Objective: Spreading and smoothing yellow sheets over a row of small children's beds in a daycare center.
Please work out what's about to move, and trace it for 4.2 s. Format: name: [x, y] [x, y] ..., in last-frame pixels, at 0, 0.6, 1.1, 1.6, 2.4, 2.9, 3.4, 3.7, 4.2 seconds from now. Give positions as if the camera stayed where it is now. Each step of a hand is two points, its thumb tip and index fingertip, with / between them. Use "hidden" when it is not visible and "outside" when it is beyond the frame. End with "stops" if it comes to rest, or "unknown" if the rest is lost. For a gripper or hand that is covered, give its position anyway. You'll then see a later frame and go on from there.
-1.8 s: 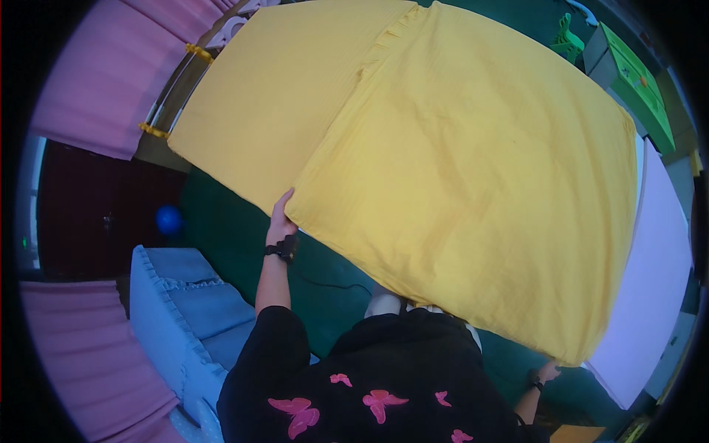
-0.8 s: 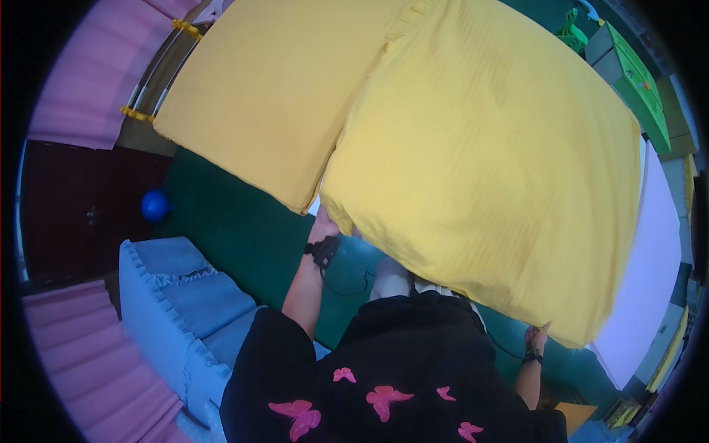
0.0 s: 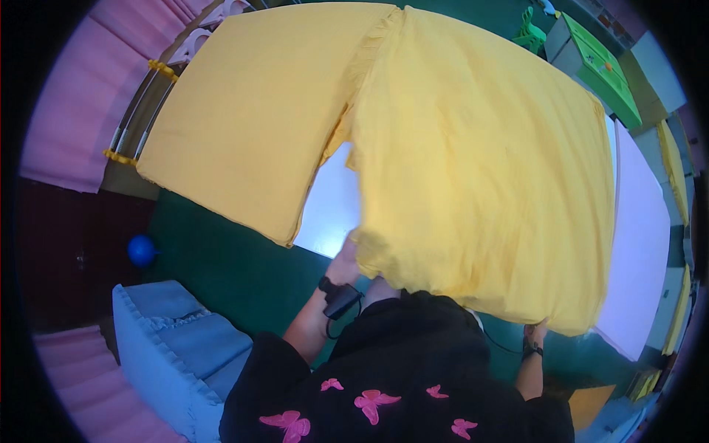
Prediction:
yellow ruffled sheet: [482, 172] [473, 175] [483, 192] [503, 199] [510, 203] [511, 202] [515, 205] [506, 198] [499, 188]
left hand: [377, 256]/[381, 230] [321, 260]/[321, 256] [268, 250]/[269, 252] [364, 252]/[358, 257] [371, 261]/[368, 276] [378, 261]/[371, 278] [380, 267]/[371, 262] [362, 259]/[355, 263] [356, 256]/[344, 259]
right hand: [550, 315]/[537, 315] [549, 314]/[535, 318] [571, 328]/[568, 335] [576, 321]/[570, 324] [593, 312]/[596, 312] [604, 280]/[604, 279] [594, 277]/[606, 272] [585, 279]/[592, 282] [584, 283]/[582, 286]

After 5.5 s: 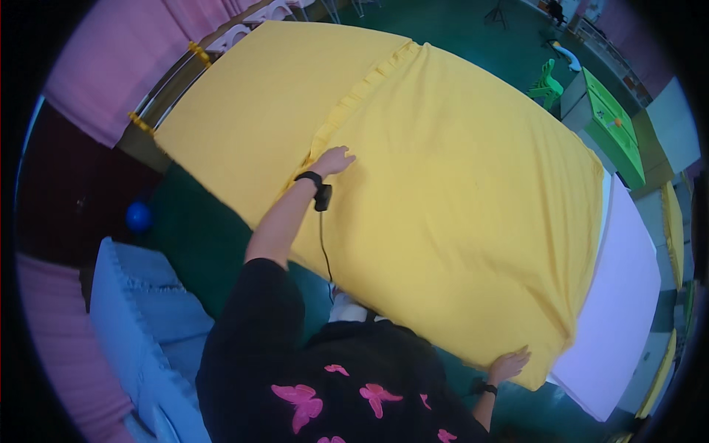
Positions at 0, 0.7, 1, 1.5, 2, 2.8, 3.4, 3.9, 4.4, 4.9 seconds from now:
yellow ruffled sheet: [460, 205] [449, 181] [448, 179] [448, 181] [461, 183] [452, 175] [434, 198] [414, 192] [416, 184] [439, 181]
left hand: [355, 163]/[348, 158] [362, 140]/[350, 132] [359, 145]/[350, 136] [361, 135]/[355, 131] [365, 146]/[362, 139] [362, 154]/[354, 142] [303, 220]/[299, 215] [295, 230]/[293, 222] [291, 228]/[286, 232] [288, 215]/[282, 224]
right hand: [519, 355]/[532, 353] [463, 324]/[480, 322] stops

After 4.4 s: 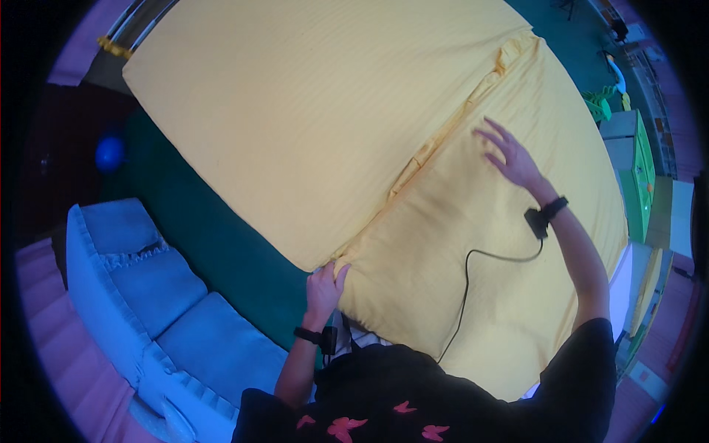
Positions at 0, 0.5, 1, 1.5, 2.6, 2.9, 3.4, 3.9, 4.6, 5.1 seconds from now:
yellow ruffled sheet: [493, 221] [515, 219] [523, 257] [518, 262] [510, 246] [510, 247] [509, 250] [510, 251] [510, 264] [510, 264]
left hand: [346, 267]/[335, 266] [342, 249]/[329, 254] [344, 244]/[333, 236] [402, 185]/[379, 159] [435, 157]/[435, 162] [423, 141]/[420, 141] [423, 157]/[397, 164] [423, 160]/[397, 161] [403, 158]/[404, 129] [394, 143]/[397, 121]
right hand: [490, 155]/[481, 132] [497, 339]/[508, 326] [457, 378]/[474, 379] [471, 368]/[481, 376] [468, 372]/[478, 380] [468, 373]/[479, 380] [470, 372]/[480, 380] stops

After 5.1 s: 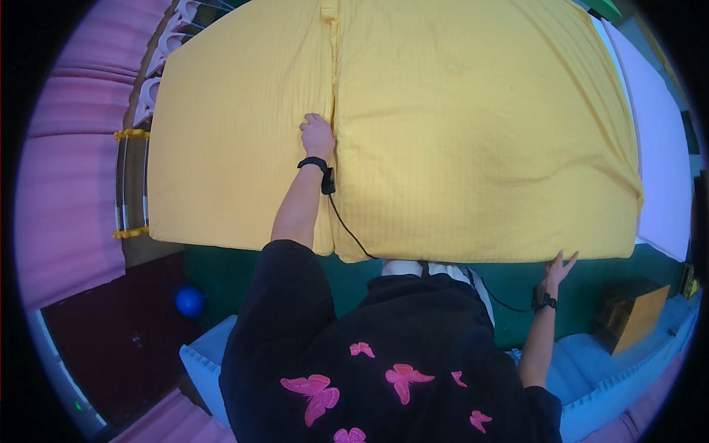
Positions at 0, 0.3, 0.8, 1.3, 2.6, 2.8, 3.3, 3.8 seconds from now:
left hand: [325, 133]/[313, 119] [320, 124]/[316, 120] [339, 141]/[328, 127] [358, 241]/[344, 216] [303, 344]/[307, 346] [296, 327]/[298, 329] [338, 288]/[338, 282] [476, 255]/[468, 249]
right hand: [563, 251]/[576, 252] [562, 250]/[575, 251] [563, 249]/[576, 248] [564, 243]/[579, 242] [457, 232]/[473, 218] [448, 237]/[465, 220] [520, 279]/[534, 269] [524, 326]/[521, 323]

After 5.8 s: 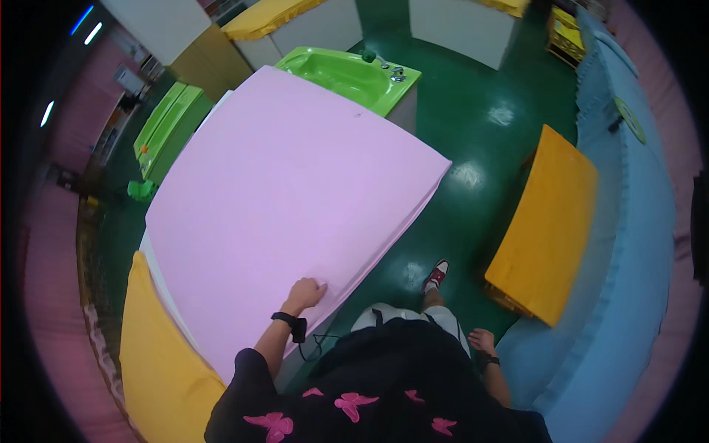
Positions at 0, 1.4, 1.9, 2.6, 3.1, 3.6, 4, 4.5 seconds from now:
left hand: [324, 284]/[316, 293] [435, 143]/[432, 141] [452, 125]/[454, 129] [406, 68]/[409, 72] [375, 47]/[376, 49] [337, 54]/[341, 56] [313, 48]/[316, 50] [274, 58]/[277, 61]
right hand: [479, 330]/[474, 327] [514, 115]/[512, 119] [497, 84]/[496, 86] [453, 45]/[452, 49] [387, 24]/[387, 27] [324, 23]/[325, 25] [277, 38]/[278, 40] [242, 65]/[245, 67]

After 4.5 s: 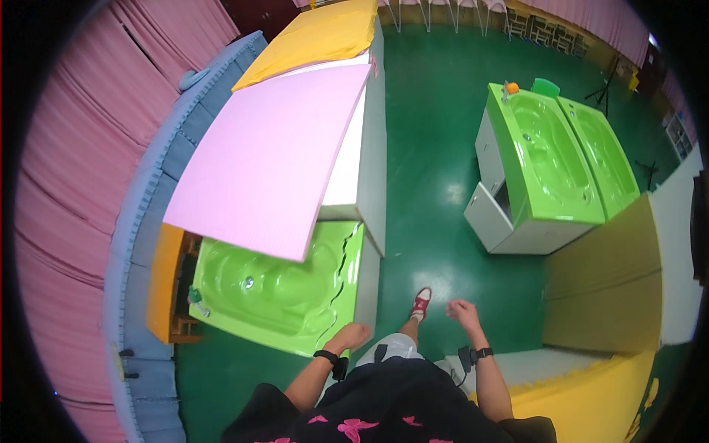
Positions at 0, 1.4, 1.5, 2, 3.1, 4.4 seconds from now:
yellow ruffled sheet: [310, 47] [310, 47] [310, 47] [310, 47] [321, 57] [322, 62]
left hand: [369, 332]/[367, 331] [382, 96]/[381, 103] [379, 92]/[378, 99] [347, 57]/[349, 61] [331, 53]/[334, 52] [360, 62]/[360, 66]
right hand: [456, 303]/[451, 304] [440, 89]/[439, 92] [437, 86]/[435, 89] [386, 51]/[385, 54] [375, 45]/[372, 47] [382, 57]/[380, 60]

